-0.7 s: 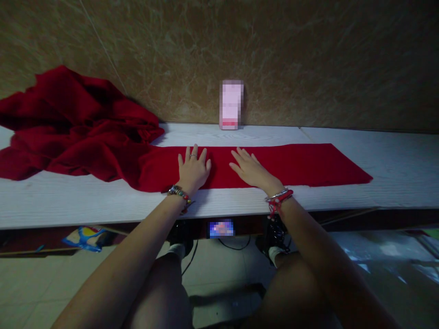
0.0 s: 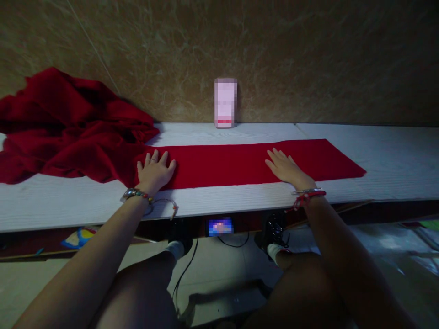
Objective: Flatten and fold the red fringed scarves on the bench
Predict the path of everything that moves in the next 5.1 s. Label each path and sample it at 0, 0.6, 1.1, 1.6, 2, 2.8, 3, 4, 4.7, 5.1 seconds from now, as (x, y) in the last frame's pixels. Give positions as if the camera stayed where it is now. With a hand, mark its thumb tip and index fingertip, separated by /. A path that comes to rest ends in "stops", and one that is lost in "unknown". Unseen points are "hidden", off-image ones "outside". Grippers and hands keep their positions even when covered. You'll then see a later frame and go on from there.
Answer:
left hand: (173, 160)/(165, 153) (207, 154)/(203, 147) (203, 153)/(198, 145) (177, 152)/(170, 146) (175, 152)/(171, 146) (187, 159)/(190, 151) (198, 153)/(195, 148) (240, 161)/(237, 153) (209, 157)/(207, 150) (195, 156)/(192, 149)
right hand: (265, 161)/(267, 152) (215, 160)/(216, 149) (227, 156)/(227, 147) (265, 151)/(266, 144) (270, 148)/(273, 139) (284, 150)/(281, 144) (310, 145)/(308, 143) (332, 151)/(327, 146) (250, 169)/(245, 159) (246, 175)/(241, 163)

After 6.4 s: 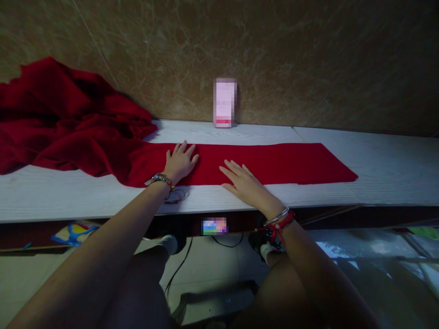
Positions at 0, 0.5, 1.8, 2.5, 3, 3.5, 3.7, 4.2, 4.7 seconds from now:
red fringed scarf: (216, 164) (216, 164) (216, 161) (216, 160) (214, 160) (215, 160) (216, 159) (252, 137) (239, 170)
left hand: (197, 155)/(195, 147) (192, 158)/(191, 150) (204, 149)/(207, 142) (210, 148)/(211, 147) (213, 146)/(215, 144) (219, 146)/(220, 142) (219, 144)/(220, 141) (260, 102)/(265, 99) (326, 133)/(325, 127)
right hand: (222, 184)/(216, 169) (223, 180)/(224, 167) (234, 187)/(229, 186) (227, 184)/(222, 183) (224, 179)/(224, 185) (224, 181)/(223, 187) (225, 180)/(223, 186) (310, 140)/(293, 143) (372, 165)/(361, 165)

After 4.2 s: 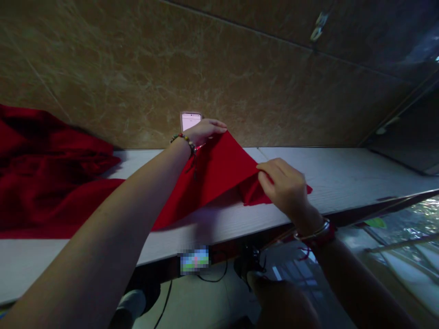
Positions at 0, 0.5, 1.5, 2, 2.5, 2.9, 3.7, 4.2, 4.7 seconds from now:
red fringed scarf: (209, 174) (206, 200) (192, 202) (190, 205) (198, 202) (170, 193) (159, 197) (151, 200) (154, 202)
left hand: (223, 133)/(228, 129) (282, 154)/(281, 148) (226, 185)/(231, 177) (224, 167)/(225, 160) (231, 161)/(234, 162) (235, 170)/(236, 168) (227, 187)/(225, 175) (211, 186)/(209, 176) (210, 186)/(207, 175)
right hand: (262, 169)/(251, 172) (320, 179)/(313, 180) (254, 199)/(243, 196) (252, 202)/(242, 197) (254, 205)/(243, 199) (257, 209)/(246, 204) (252, 194)/(242, 189) (220, 185)/(220, 176) (236, 181)/(235, 169)

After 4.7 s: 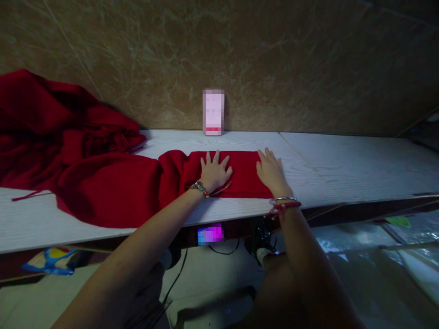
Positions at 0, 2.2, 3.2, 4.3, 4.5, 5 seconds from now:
red fringed scarf: (178, 178) (200, 167) (201, 171) (215, 165) stops
right hand: (257, 164)/(256, 152) (262, 183)/(253, 178) (235, 195)/(224, 181) (240, 186)/(233, 172) (243, 185)/(234, 174) (246, 180)/(238, 174)

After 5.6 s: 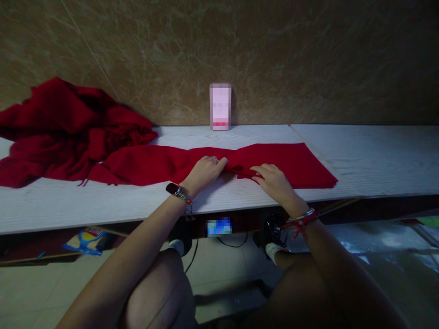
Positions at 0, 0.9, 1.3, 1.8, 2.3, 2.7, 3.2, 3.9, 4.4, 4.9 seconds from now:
red fringed scarf: (223, 155) (220, 156) (220, 156) (219, 157) (210, 161) (210, 164) stops
left hand: (220, 167)/(222, 165) (223, 170)/(227, 167) (225, 173)/(224, 173) (222, 172)/(222, 174) (239, 175)/(244, 169) (241, 174)/(242, 173) (246, 175)/(247, 171) stops
right hand: (253, 175)/(246, 170) (261, 173)/(253, 168) (263, 170)/(254, 169) (274, 173)/(266, 168) (271, 172)/(266, 170) (281, 175)/(275, 171) (285, 171)/(279, 172) (290, 172)/(286, 176) (288, 170)/(286, 176) (293, 171)/(292, 177)

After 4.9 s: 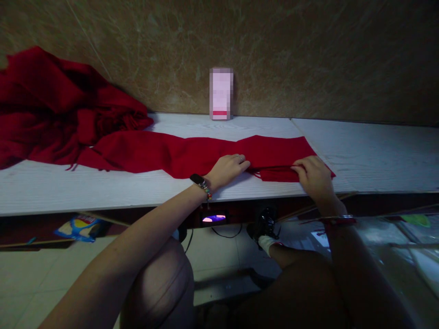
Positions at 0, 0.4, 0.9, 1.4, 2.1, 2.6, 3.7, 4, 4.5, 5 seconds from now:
left hand: (243, 167)/(244, 166) (243, 168)/(244, 168) (245, 175)/(245, 175) (246, 171)/(248, 171) (245, 179)/(247, 177) (244, 179)/(246, 178) (245, 177)/(245, 176) (245, 171)/(246, 171) (241, 174)/(241, 173) (240, 175)/(243, 175)
right hand: (292, 164)/(289, 170) (292, 166)/(288, 171) (293, 174)/(289, 178) (293, 170)/(290, 173) (267, 145)/(263, 146) (246, 142)/(246, 143) (261, 140)/(259, 142) (268, 131)/(265, 132) (263, 138)/(256, 136) (249, 147)/(244, 142)

